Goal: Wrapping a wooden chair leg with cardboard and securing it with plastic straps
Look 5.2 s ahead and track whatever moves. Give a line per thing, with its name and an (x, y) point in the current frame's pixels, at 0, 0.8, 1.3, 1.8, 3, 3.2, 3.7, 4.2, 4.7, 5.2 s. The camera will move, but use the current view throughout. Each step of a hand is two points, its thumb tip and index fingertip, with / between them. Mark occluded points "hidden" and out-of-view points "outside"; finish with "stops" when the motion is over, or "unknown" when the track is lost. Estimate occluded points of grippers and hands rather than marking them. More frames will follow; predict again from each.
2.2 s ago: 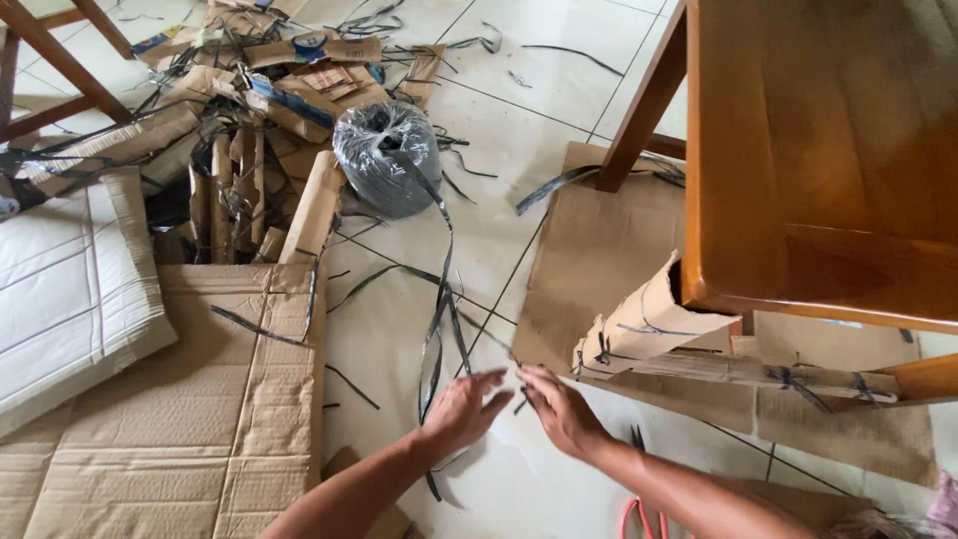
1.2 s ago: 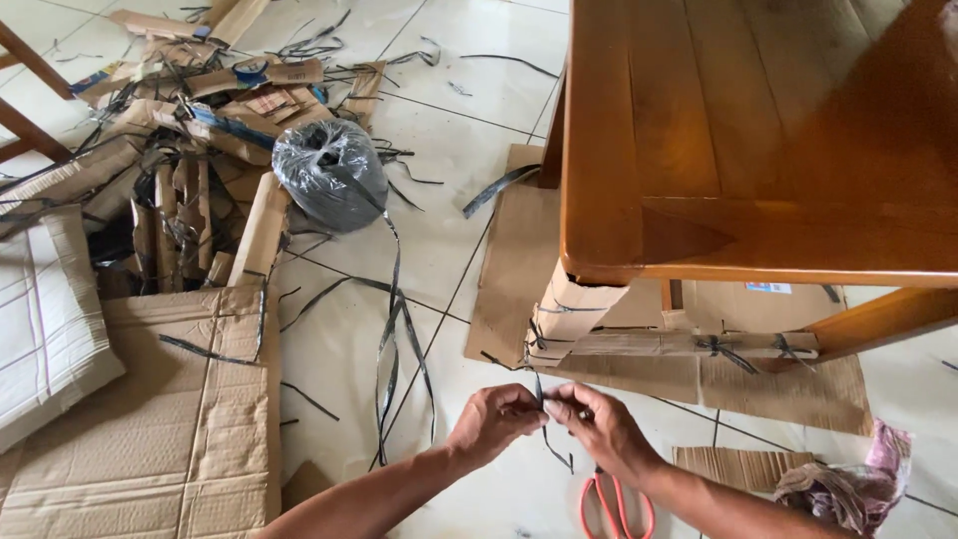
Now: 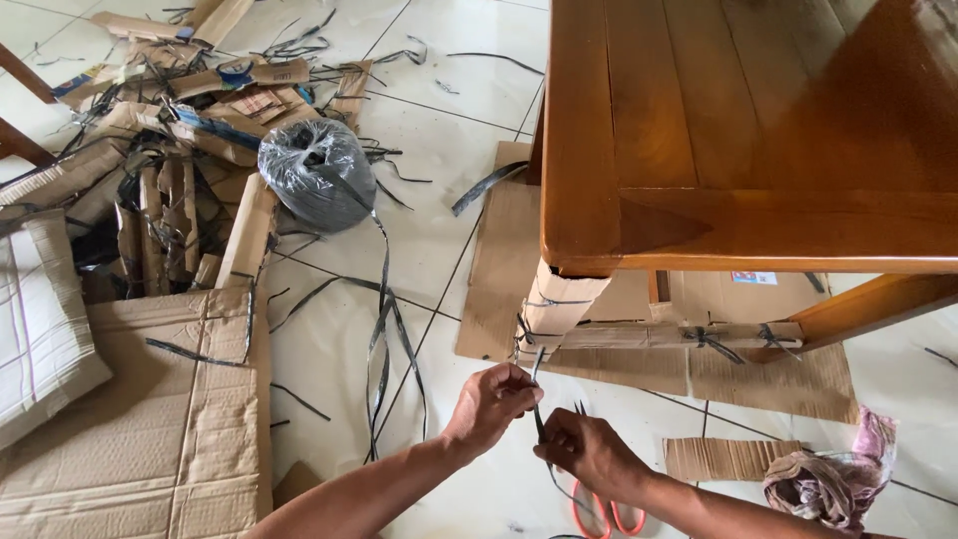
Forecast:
short black plastic strap: (540, 425) (540, 411) (548, 416) (543, 416) (540, 405) (539, 411) (534, 411) (539, 408) stops
left hand: (538, 397)/(533, 399) (534, 395)/(539, 400) (541, 401)/(544, 402) (532, 394)/(537, 394) (524, 378)/(526, 378) (523, 374)/(522, 375) (510, 349)/(509, 354) (534, 380)/(530, 373) (537, 395)/(528, 396) (537, 400)/(538, 398)
right hand: (539, 452)/(552, 455) (555, 392)/(552, 400) (556, 388)/(558, 400) (550, 401)/(550, 406) (544, 415)/(541, 422) (537, 424)/(541, 430) (539, 433)/(546, 443) (546, 430)/(550, 440) (549, 433)/(548, 432) (548, 396)/(546, 398)

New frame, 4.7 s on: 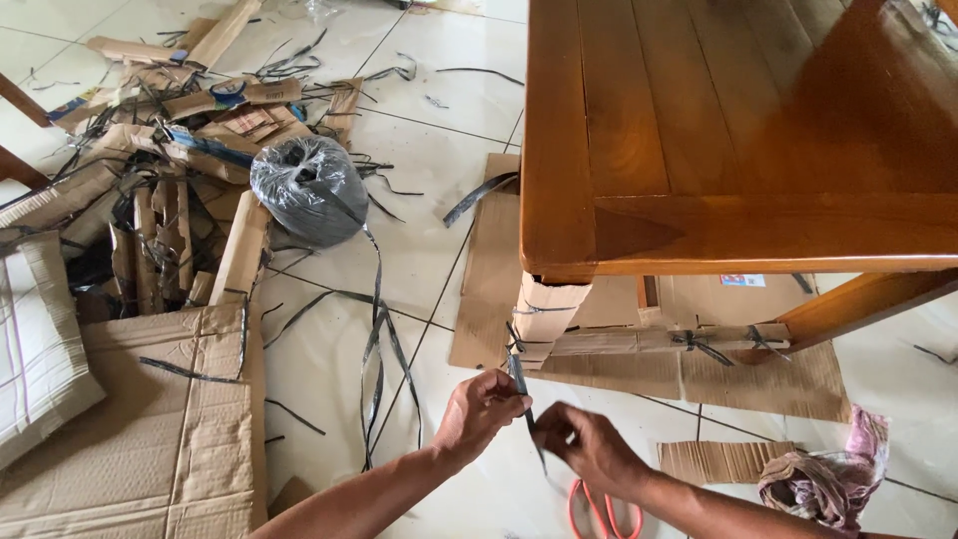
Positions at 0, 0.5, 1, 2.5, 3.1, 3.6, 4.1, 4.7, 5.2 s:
short black plastic strap: (530, 419) (535, 415) (536, 410) (639, 396) (636, 371) (622, 377) (626, 372) (629, 370) (636, 339)
left hand: (527, 405)/(518, 406) (527, 410)/(528, 408) (525, 408)/(527, 408) (604, 362)/(617, 330) (616, 353)/(603, 339) (615, 351)/(608, 326) (633, 334)/(620, 310) (631, 324)/(627, 327) (623, 338)/(632, 334)
right hand: (540, 443)/(539, 442) (538, 406)/(536, 408) (540, 411)/(541, 417) (645, 407)/(640, 420) (637, 362)/(626, 356) (624, 364)/(625, 372) (622, 363)/(616, 371) (620, 362)/(607, 373) (640, 376)/(637, 357)

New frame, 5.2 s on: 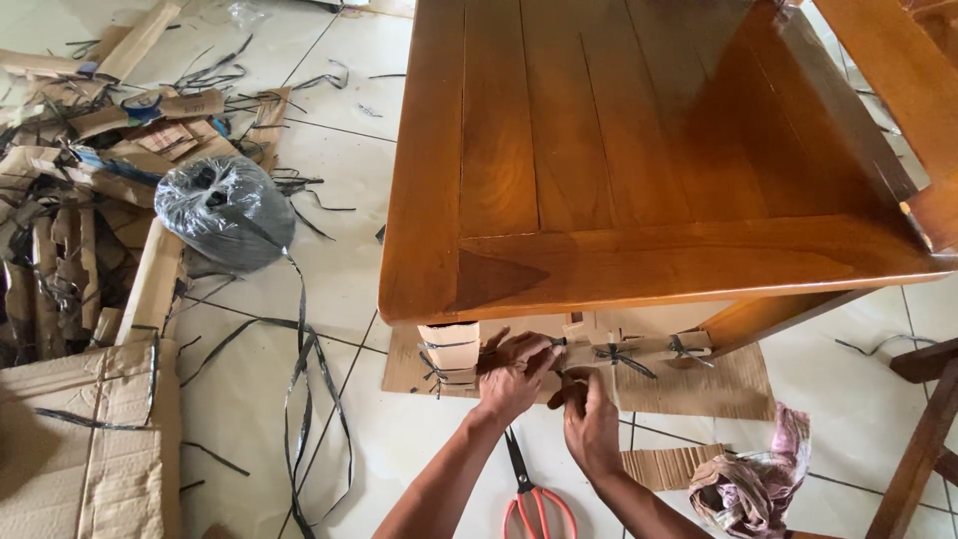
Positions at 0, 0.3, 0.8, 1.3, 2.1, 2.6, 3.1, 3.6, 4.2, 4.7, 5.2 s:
short black plastic strap: (561, 356) (567, 376) (562, 349) (567, 347) (571, 361) (564, 356) (566, 347) (563, 352) (563, 349) (553, 357) (555, 356)
left hand: (548, 357)/(556, 353) (555, 358)/(559, 352) (561, 356)/(555, 351) (557, 348)/(557, 346) (558, 354)/(562, 345) (557, 354)/(562, 347) (552, 361)/(554, 349) (547, 358)/(554, 349) (548, 356)/(551, 345) (534, 329)/(509, 331) (541, 338)/(530, 347)
right hand: (568, 393)/(565, 375) (576, 389)/(567, 378) (568, 363)/(571, 345) (579, 356)/(578, 342) (574, 382)/(572, 368) (568, 374)/(567, 361) (570, 358)/(575, 348) (567, 372)/(566, 360) (567, 347)/(563, 361) (564, 388)/(561, 389) (571, 384)/(558, 362)

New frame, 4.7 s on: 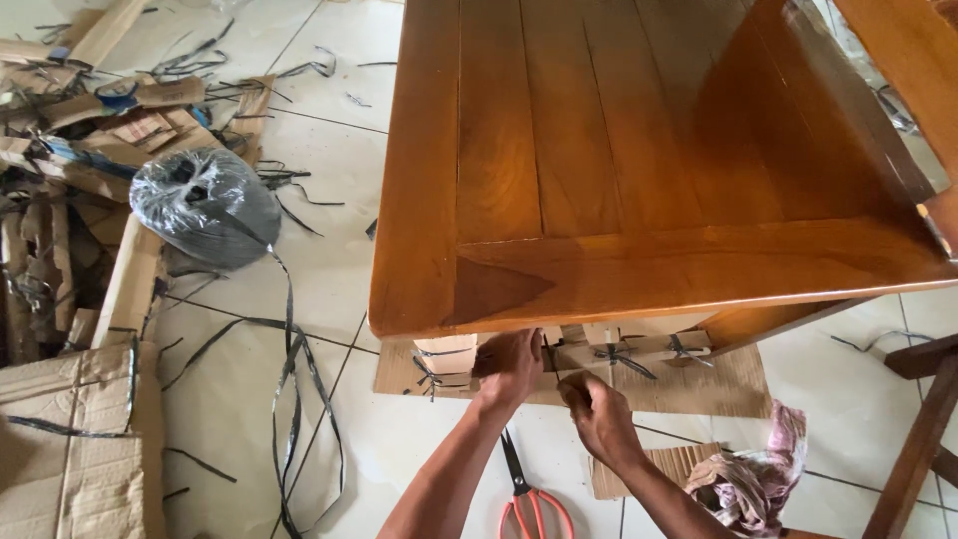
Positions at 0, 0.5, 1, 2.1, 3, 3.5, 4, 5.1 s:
left hand: (532, 332)/(507, 334) (540, 340)/(528, 349) (520, 331)/(518, 321) (525, 349)/(519, 320) (514, 340)/(530, 337) (523, 344)/(520, 338) (526, 358)/(521, 347) (551, 350)/(542, 348)
right hand: (564, 392)/(561, 394) (571, 389)/(558, 366) (568, 397)/(564, 400) (570, 389)/(559, 396) (571, 371)/(566, 363) (563, 360)/(571, 353) (554, 365)/(555, 364) (565, 361)/(564, 361)

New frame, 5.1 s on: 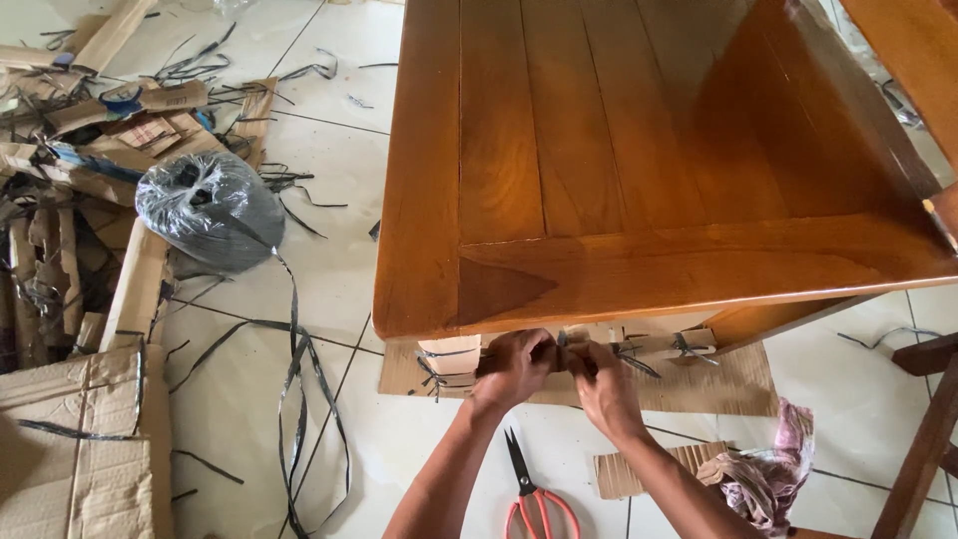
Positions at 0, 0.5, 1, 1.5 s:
left hand: (549, 347)/(540, 345) (529, 331)/(518, 339) (523, 334)/(524, 326) (524, 332)/(517, 330)
right hand: (563, 357)/(562, 357) (567, 376)/(557, 373) (565, 386)/(560, 378) (564, 376)/(554, 365)

